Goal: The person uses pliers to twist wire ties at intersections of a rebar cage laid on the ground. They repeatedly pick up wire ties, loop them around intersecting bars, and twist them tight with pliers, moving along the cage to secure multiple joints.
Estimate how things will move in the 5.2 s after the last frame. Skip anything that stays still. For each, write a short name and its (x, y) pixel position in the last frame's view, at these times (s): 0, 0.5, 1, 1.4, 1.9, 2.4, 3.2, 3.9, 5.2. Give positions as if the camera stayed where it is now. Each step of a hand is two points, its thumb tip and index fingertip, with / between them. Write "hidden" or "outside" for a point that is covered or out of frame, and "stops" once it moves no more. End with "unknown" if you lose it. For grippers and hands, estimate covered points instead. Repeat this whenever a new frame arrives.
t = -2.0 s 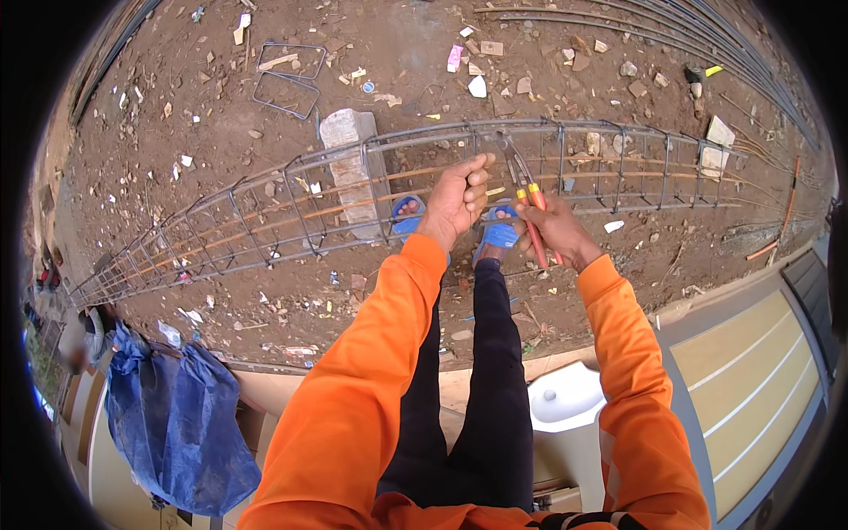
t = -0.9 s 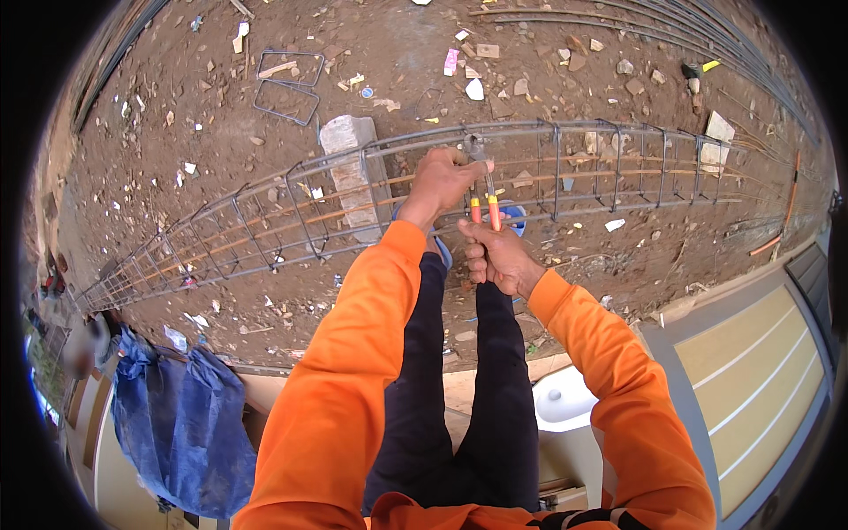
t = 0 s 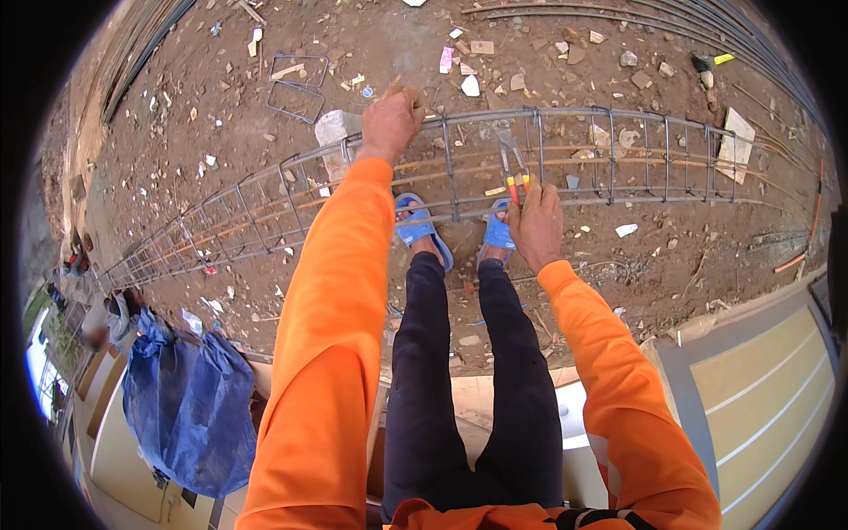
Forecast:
short thin tie wire: (438, 135) (429, 127) (393, 198) (372, 144) (371, 148) (372, 146) (366, 144) (372, 142) hidden
left hand: (423, 112)/(413, 105) (414, 133)/(426, 127) (384, 179)/(396, 181) (353, 103)/(371, 128) (358, 162)/(352, 151) (363, 143)/(361, 145) (361, 160)/(363, 138) (374, 151)/(352, 129) (296, 158)/(288, 144)
right hand: (515, 204)/(536, 175) (544, 193)/(525, 165) (399, 212)/(396, 211) (378, 156)/(376, 154) (380, 154)/(378, 155) (379, 152)/(377, 154) (374, 159)/(379, 153) (379, 139)/(383, 136) (495, 215)/(494, 219)

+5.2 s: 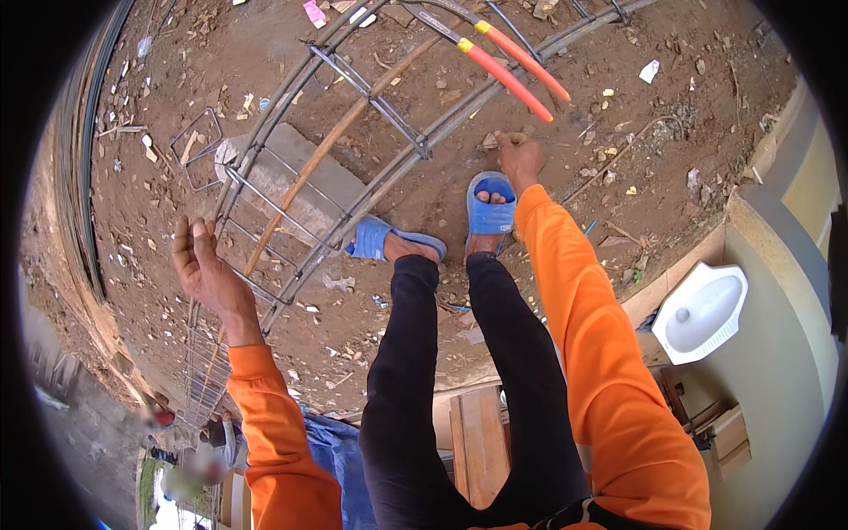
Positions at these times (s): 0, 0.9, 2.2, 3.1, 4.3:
long thin tie wire: hidden (507, 345) (468, 353) (373, 209) (364, 221)
left hand: (198, 225)/(189, 217) (483, 368)/(482, 353) (351, 202)/(367, 205) (352, 245)/(340, 238) (347, 202)/(349, 209)
right hand: (498, 137)/(501, 144) (785, 205)/(778, 183) (460, 293)/(449, 279) (399, 211)/(392, 202) (372, 228)/(372, 221)

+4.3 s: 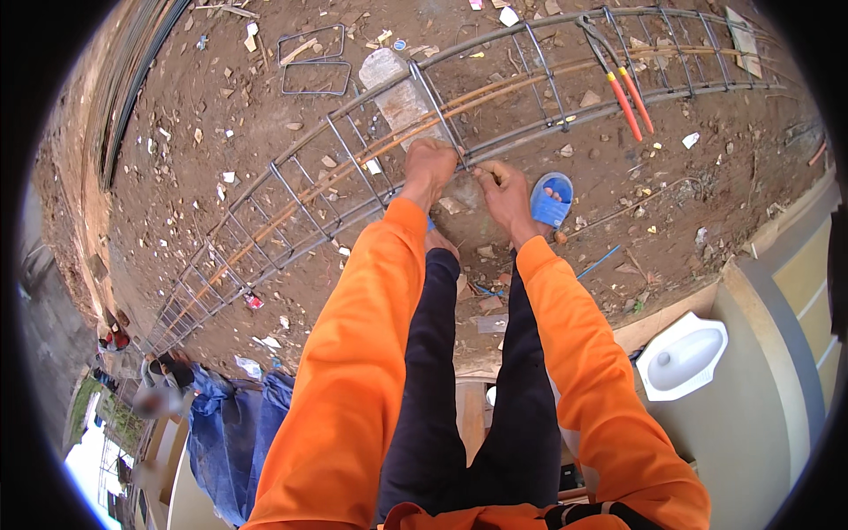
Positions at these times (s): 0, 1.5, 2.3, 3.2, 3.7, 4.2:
pliers with orange-red handles: (616, 73) (616, 73) (535, 237) (493, 241) (488, 241) (581, 157)
long thin tie wire: (468, 168) (523, 322) (477, 378) (492, 392) (475, 385) (428, 151)
left hand: (457, 148)/(454, 156) (477, 171)/(454, 155) (470, 207)/(469, 193) (507, 212)/(478, 232) (500, 217)/(470, 235) (446, 161)/(440, 150)
right hand: (479, 173)/(476, 170) (477, 211)/(475, 212) (524, 273)/(526, 269) (481, 265)/(488, 282) (471, 270)/(472, 279) (573, 185)/(589, 169)

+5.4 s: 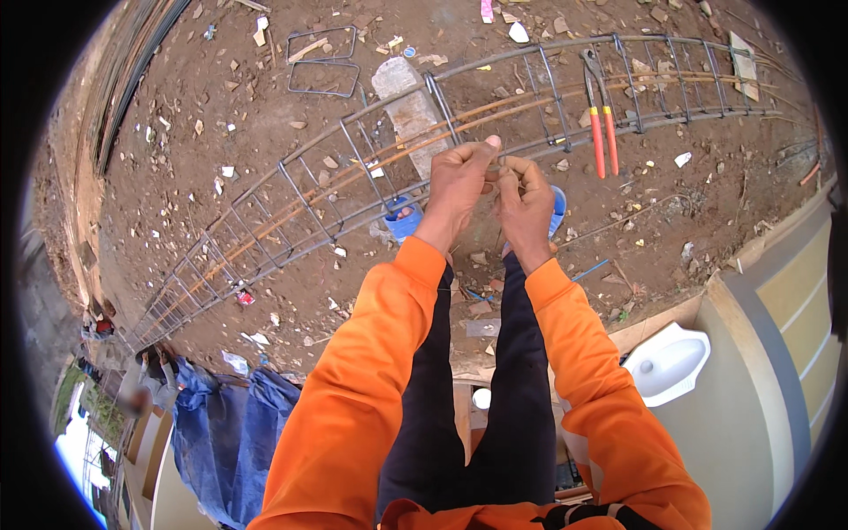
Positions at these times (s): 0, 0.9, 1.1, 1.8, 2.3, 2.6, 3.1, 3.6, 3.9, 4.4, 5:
pliers with orange-red handles: (600, 111) (600, 111) (600, 111) (600, 111) (600, 111) (600, 111) (600, 111) (603, 111) (566, 156) (511, 192) (494, 192)
long thin tie wire: (496, 168) (454, 141) (452, 138) (452, 131) (457, 134) (467, 148) (464, 132) (517, 317) (514, 350) (504, 362) (512, 359)
left hand: (491, 140)/(497, 151) (452, 146)/(436, 134) (446, 153)/(431, 137) (446, 128)/(443, 131) (448, 119)/(447, 128) (453, 142)/(454, 131) (464, 142)/(441, 120) (471, 152)/(447, 143) (459, 163)/(464, 153) (459, 166)/(469, 154) (497, 167)/(474, 195)
right hand: (501, 172)/(499, 168) (467, 140)/(462, 137) (465, 137)/(463, 135) (460, 129)/(460, 136) (475, 150)/(464, 137) (478, 152)/(476, 154) (470, 105)/(477, 106) (595, 147)/(619, 112) (571, 185)/(571, 175) (515, 214)/(514, 213) (492, 232)/(504, 244)

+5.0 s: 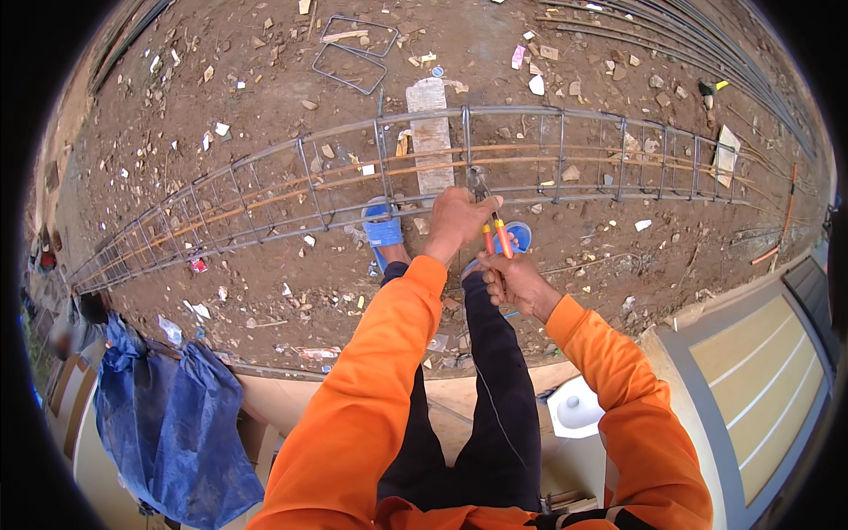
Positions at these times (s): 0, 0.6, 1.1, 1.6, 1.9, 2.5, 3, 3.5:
pliers with orange-red handles: (493, 223) (487, 228) (490, 237) (470, 236) (476, 230) (495, 226) (488, 229) (481, 232)
long thin tie wire: (477, 368) (428, 358) (441, 171) (450, 161) (444, 186) (453, 188) (455, 193) (444, 187)
left hand: (498, 202)/(470, 220) (467, 191)/(448, 200) (455, 183)/(441, 181) (446, 165)/(440, 162) (453, 194)/(448, 198) (454, 195)/(451, 201) (459, 199)/(457, 204) (439, 195)/(437, 198)
right hand: (481, 255)/(488, 268) (483, 251)/(470, 255) (481, 277)/(464, 268) (455, 274)/(445, 276) (469, 273)/(449, 263) (498, 255)/(485, 264) (472, 254)/(483, 266) (473, 272)/(456, 268)

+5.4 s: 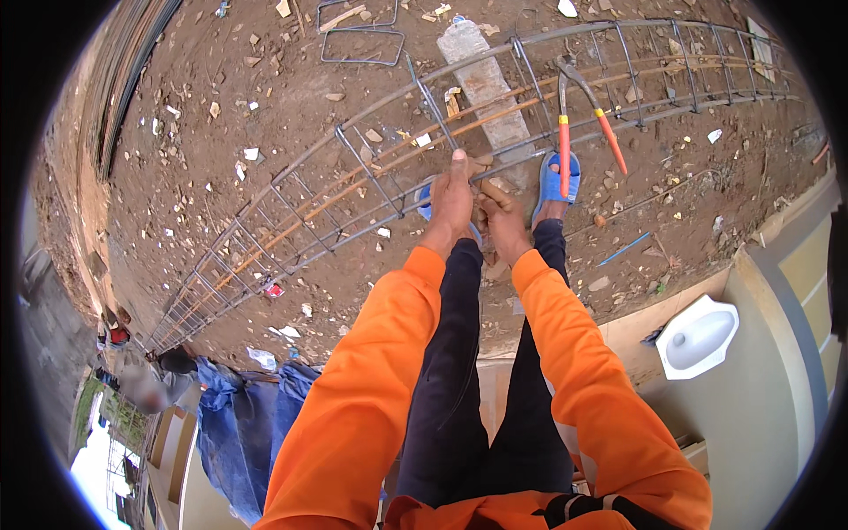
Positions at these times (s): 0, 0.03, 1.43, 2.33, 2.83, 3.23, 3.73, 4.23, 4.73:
long thin tie wire: (476, 184) (472, 183) (471, 177) (458, 188) (459, 185) (464, 184) (464, 184) (475, 205) (484, 174)
left hand: (460, 150)/(480, 168) (454, 153)/(478, 167) (463, 172)/(464, 184) (462, 176)/(459, 188) (459, 165)/(455, 176) (459, 166)/(456, 171) (454, 161)/(454, 167) (474, 206)/(474, 193) (476, 198)/(468, 170)
right hand: (480, 197)/(473, 193) (481, 193)/(475, 188) (489, 176)/(483, 178) (465, 194)/(468, 186) (464, 191)/(472, 190) (468, 191)/(474, 192) (473, 199)/(473, 194) (469, 227)/(466, 221) (498, 171)/(502, 171)

